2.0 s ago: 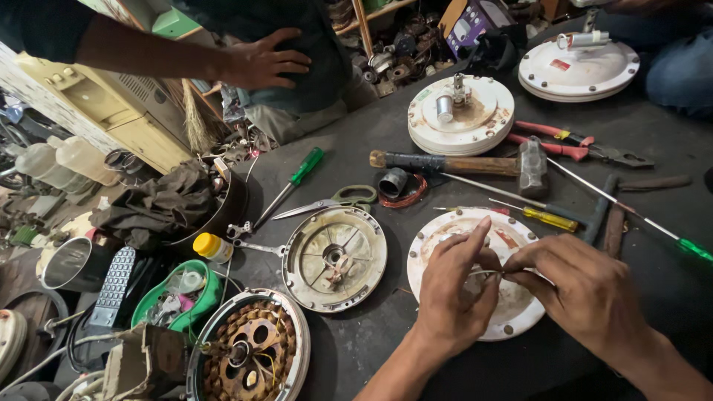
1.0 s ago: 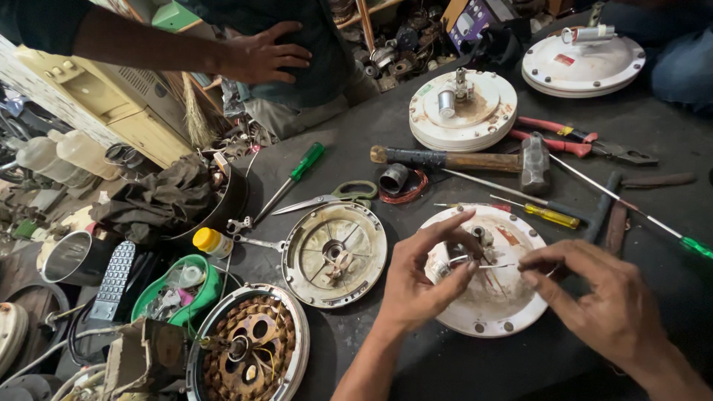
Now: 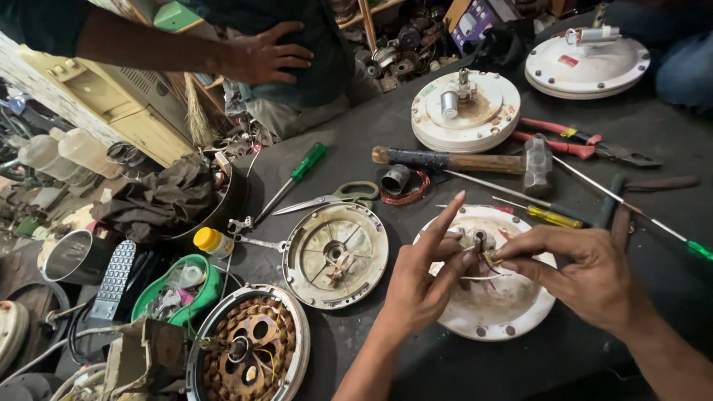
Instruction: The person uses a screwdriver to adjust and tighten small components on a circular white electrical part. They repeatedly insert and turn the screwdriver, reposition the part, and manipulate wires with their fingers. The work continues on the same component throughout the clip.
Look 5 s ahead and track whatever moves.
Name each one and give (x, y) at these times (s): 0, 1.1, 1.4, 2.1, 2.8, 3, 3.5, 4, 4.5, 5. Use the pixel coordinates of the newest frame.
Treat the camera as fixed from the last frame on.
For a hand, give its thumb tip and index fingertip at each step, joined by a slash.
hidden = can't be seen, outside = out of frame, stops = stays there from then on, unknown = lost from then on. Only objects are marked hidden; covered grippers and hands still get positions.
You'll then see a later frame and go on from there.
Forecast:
left hand: (471, 256)/(458, 190) (490, 271)/(484, 214) (493, 273)/(489, 215) (491, 273)/(473, 206) stops
right hand: (512, 270)/(501, 251) (507, 273)/(501, 252) (510, 265)/(503, 244) (517, 251)/(509, 240) (508, 267)/(504, 275) (523, 260)/(516, 262) (514, 273)/(518, 269) (519, 283)/(523, 261) (526, 267)/(525, 260) (516, 270)/(507, 273)

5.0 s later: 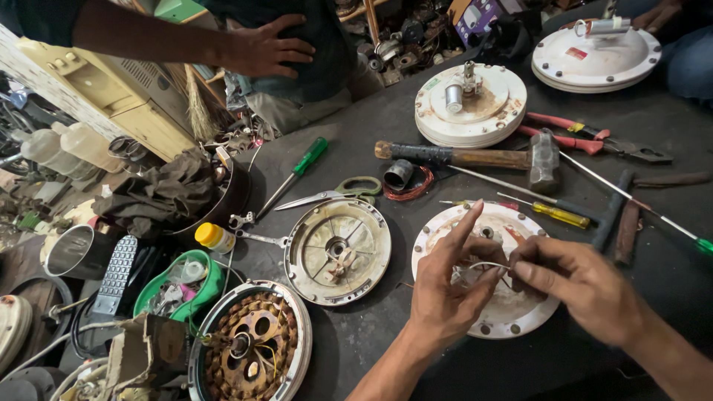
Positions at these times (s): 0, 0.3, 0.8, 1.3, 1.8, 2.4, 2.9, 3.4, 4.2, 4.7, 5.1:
left hand: (499, 274)/(477, 203) (498, 275)/(478, 203) (498, 278)/(479, 204) (495, 276)/(477, 202) (490, 265)/(473, 198) (485, 257)/(464, 198) (485, 257)/(467, 198) (486, 257)/(468, 199) (485, 257)/(467, 200) (468, 244)/(450, 194) (463, 241)/(454, 196)
right hand: (521, 269)/(512, 272) (526, 282)/(535, 259) (514, 277)/(514, 272) (522, 280)/(526, 263) (534, 273)/(535, 261) (513, 303)/(509, 288) (535, 290)/(532, 275) (533, 287)/(532, 272) (538, 276)/(532, 252) (524, 276)/(525, 253) (528, 278)/(514, 257)

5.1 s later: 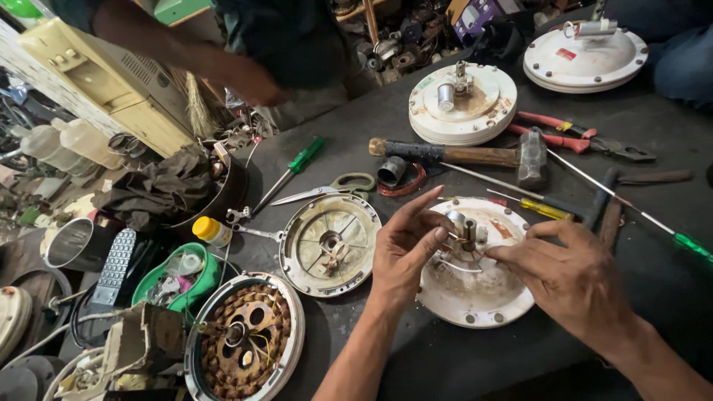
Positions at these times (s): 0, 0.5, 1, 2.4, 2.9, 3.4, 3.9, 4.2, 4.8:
round white fan motor with wires: (472, 262) (472, 266) (476, 266) (469, 268) (470, 266) (471, 264) (474, 264) (479, 264) (488, 256)
left hand: (445, 233)/(438, 189) (438, 229)/(437, 190) (459, 275)/(451, 194) (470, 272)/(447, 187) (470, 273)/(448, 190) (474, 267)/(448, 189) (476, 266)/(451, 187) (478, 264)/(453, 187) (473, 253)/(448, 181)
right hand: (508, 268)/(495, 249) (495, 276)/(497, 256) (490, 278)/(499, 261) (538, 269)/(537, 251) (539, 269)/(540, 251) (542, 268)/(541, 247) (551, 250)/(549, 230) (556, 225)/(549, 199) (548, 222)/(546, 206)

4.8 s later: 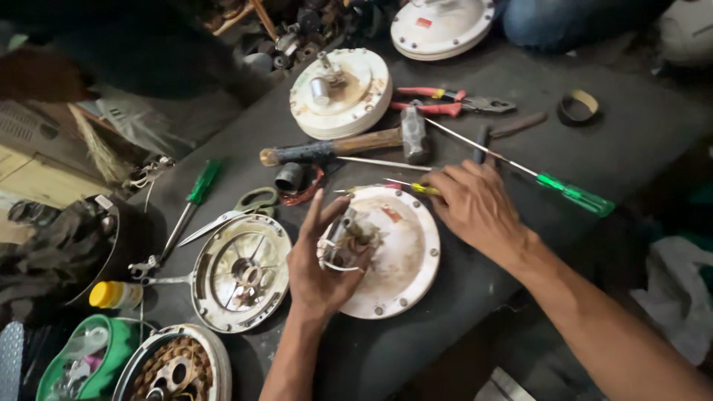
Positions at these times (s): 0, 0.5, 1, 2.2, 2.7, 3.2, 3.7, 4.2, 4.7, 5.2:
round white fan motor with wires: (379, 252) (402, 244) (406, 238) (398, 238) (389, 247) (380, 253) (338, 253) (328, 255) (369, 251) (382, 261)
yellow-handled screwdriver: (424, 189) (459, 247) (457, 241) (446, 236) (448, 215) (426, 232) (389, 195) (374, 195) (437, 192) (445, 201)
left hand: (369, 251)/(318, 190) (382, 247)/(326, 191) (382, 244)/(326, 191) (384, 243)/(321, 189) (370, 256)/(325, 188) (363, 256)/(327, 191) (298, 228)/(282, 186) (288, 234)/(275, 187) (344, 237)/(309, 185) (399, 257)/(345, 197)
right hand: (435, 198)/(430, 184) (459, 259)/(455, 236) (456, 254)/(452, 227) (447, 248)/(442, 225) (464, 232)/(455, 222) (432, 294)/(414, 241) (374, 281)/(370, 208) (355, 285)/(354, 207) (414, 275)/(423, 197) (447, 289)/(431, 210)

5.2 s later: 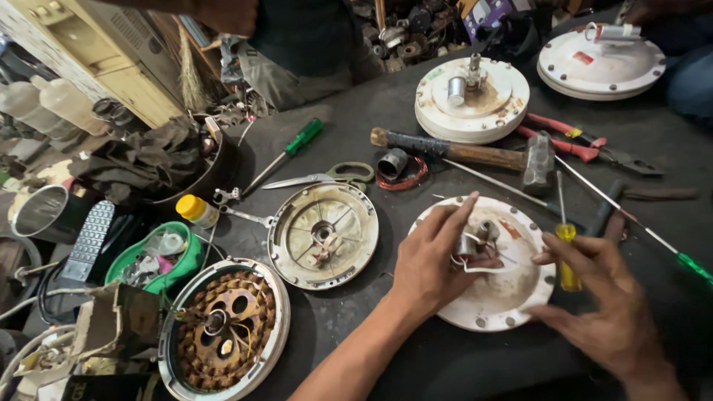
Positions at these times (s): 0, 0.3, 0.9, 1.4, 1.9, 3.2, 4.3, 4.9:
round white fan motor with wires: (486, 264) (484, 265) (490, 266) (490, 266) (489, 266) (499, 257) (499, 252) (507, 249)
yellow-handled screwdriver: (566, 232) (545, 212) (552, 201) (555, 198) (549, 199) (552, 228) (545, 264) (543, 260)
left hand: (499, 267)/(476, 193) (491, 269)/(477, 195) (491, 261)/(473, 181) (491, 260)/(468, 173) (490, 260)/(467, 173) (502, 259)/(504, 191) (478, 263)/(496, 219) (486, 261)/(498, 217)
right hand: (526, 316)/(546, 236) (505, 268)/(523, 214) (507, 255)/(533, 204) (500, 250)/(538, 199) (496, 250)/(529, 202) (548, 251)/(553, 226) (548, 273)/(550, 256) (546, 272)/(544, 256)

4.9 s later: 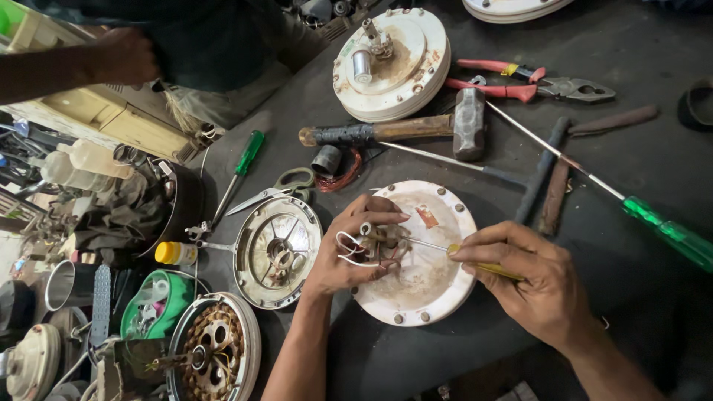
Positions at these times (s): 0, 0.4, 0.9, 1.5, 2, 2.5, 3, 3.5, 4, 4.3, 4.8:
round white fan motor with wires: (416, 253) (413, 253) (414, 257) (413, 261) (410, 266) (406, 269) (395, 272) (390, 282) (391, 283) (393, 282) (383, 293)
yellow-handled screwdriver: (462, 254) (450, 246) (459, 248) (461, 249) (459, 245) (473, 235) (526, 220) stops
left hand: (394, 272)/(403, 219) (393, 271)/(401, 220) (393, 278)/(403, 223) (395, 277)/(403, 224) (396, 277)/(402, 225) (398, 278)/(402, 227) (396, 278)/(397, 226) (380, 279)/(391, 235) (377, 275)/(387, 237) (379, 266)/(391, 236) (369, 255)/(370, 222)
right hand: (464, 269)/(457, 253) (454, 267)/(446, 244) (449, 266)/(451, 240) (448, 266)/(450, 240) (446, 262)/(449, 237) (460, 253)/(458, 230) (410, 289)/(409, 262) (413, 279)/(413, 258) (423, 288)/(419, 251) (420, 282)/(426, 248) (395, 290)/(384, 272)

